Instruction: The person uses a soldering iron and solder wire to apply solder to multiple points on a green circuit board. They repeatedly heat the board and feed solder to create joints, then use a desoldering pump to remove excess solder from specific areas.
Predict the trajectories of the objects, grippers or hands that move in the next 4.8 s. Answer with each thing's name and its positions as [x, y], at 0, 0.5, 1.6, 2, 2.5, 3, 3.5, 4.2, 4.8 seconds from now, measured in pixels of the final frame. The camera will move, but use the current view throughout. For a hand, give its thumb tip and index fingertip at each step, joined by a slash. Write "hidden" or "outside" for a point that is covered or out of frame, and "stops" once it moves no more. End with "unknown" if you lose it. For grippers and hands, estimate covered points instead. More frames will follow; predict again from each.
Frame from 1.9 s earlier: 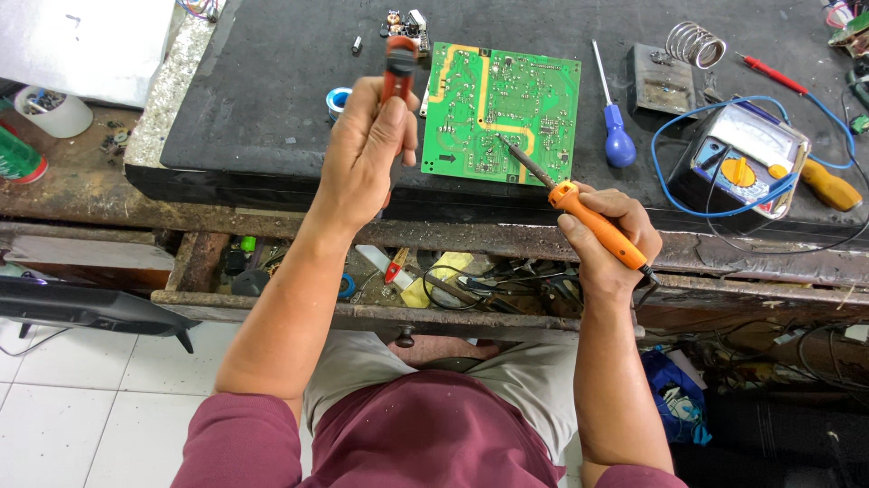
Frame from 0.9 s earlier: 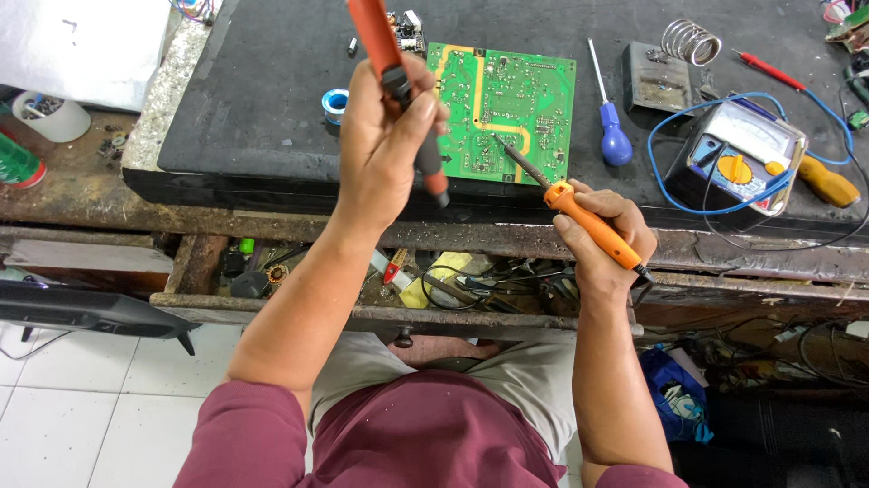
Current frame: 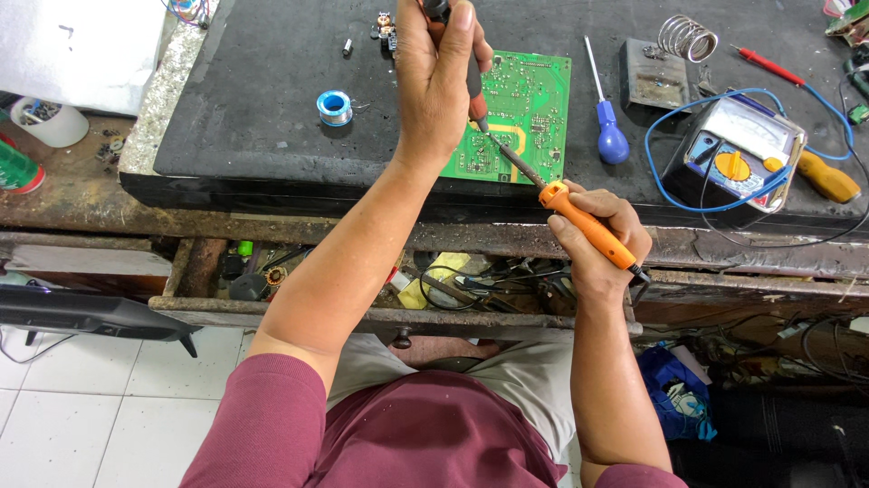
orange soldering iron: [569, 210] [569, 211] [590, 206] [585, 201] [587, 199] [587, 197] [590, 186] stops
red and black desoldering pump: [455, 47] [463, 50] [430, 152] [410, 141] [424, 152] [424, 152] [426, 151] [428, 48] [469, 32]
left hand: [463, 12]/[465, 17] [473, 16]/[475, 20] [430, 145]/[444, 204] [443, 152]/[400, 116] [440, 175]/[428, 138] [439, 177]/[429, 137] [439, 176]/[431, 136] [468, 57]/[460, 49] [486, 18]/[487, 13]
right hand: [554, 220]/[576, 204] [553, 221]/[576, 203] [577, 210]/[602, 201] [575, 200]/[600, 189] [583, 202]/[604, 191] [580, 200]/[603, 189] [581, 193]/[605, 178] [581, 193]/[600, 178] [580, 193]/[597, 178]

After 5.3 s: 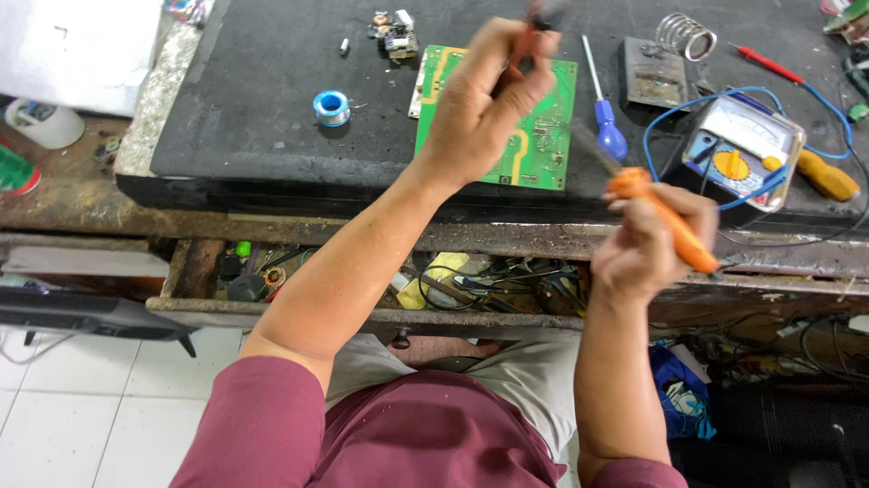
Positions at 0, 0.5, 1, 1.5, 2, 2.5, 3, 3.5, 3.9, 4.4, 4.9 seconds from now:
orange soldering iron: [644, 198] [619, 203] [594, 202] [607, 202] [604, 205] [600, 208] [592, 214] [589, 217] [601, 207] stops
red and black desoldering pump: [527, 41] [436, 151] [416, 144] [421, 147] stops
left hand: [547, 76]/[553, 59] [431, 152]/[445, 203] [441, 167]/[407, 128] [439, 177]/[418, 131] stops
right hand: [634, 208]/[651, 200] [615, 207]/[631, 196] [586, 205]/[606, 195] [597, 205]/[618, 196] [585, 219]/[613, 195] [581, 224]/[607, 201] [573, 228]/[598, 207] [570, 230]/[595, 208] [588, 215]/[608, 199] stops

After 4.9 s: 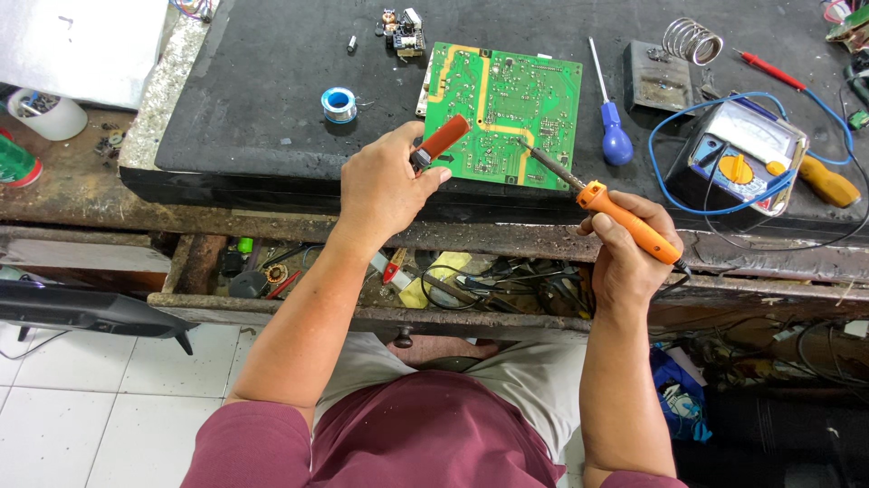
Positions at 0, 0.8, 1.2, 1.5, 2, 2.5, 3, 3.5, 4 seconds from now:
orange soldering iron: [607, 207] [606, 208] [606, 208] [599, 210] [600, 207] [600, 207] [600, 209] [668, 232] [611, 211]
red and black desoldering pump: [429, 149] [430, 149] [421, 139] [434, 82] [535, 30] [540, 32] [550, 38] [554, 88] [436, 156]
left hand: [445, 177]/[426, 133] [445, 178]/[427, 135] [441, 168]/[416, 124] [468, 106]/[466, 100] [566, 33]/[571, 15] [566, 31]/[573, 14] [573, 43]/[579, 30] [568, 128]/[583, 128] [434, 152]/[461, 162]
right hand: [595, 216]/[616, 199] [594, 216]/[614, 200] [591, 218]/[616, 199] [591, 222]/[607, 202] [593, 219]/[607, 202] [593, 219]/[606, 202] [592, 219]/[606, 203] [666, 243]/[680, 232] [604, 220]/[620, 206]

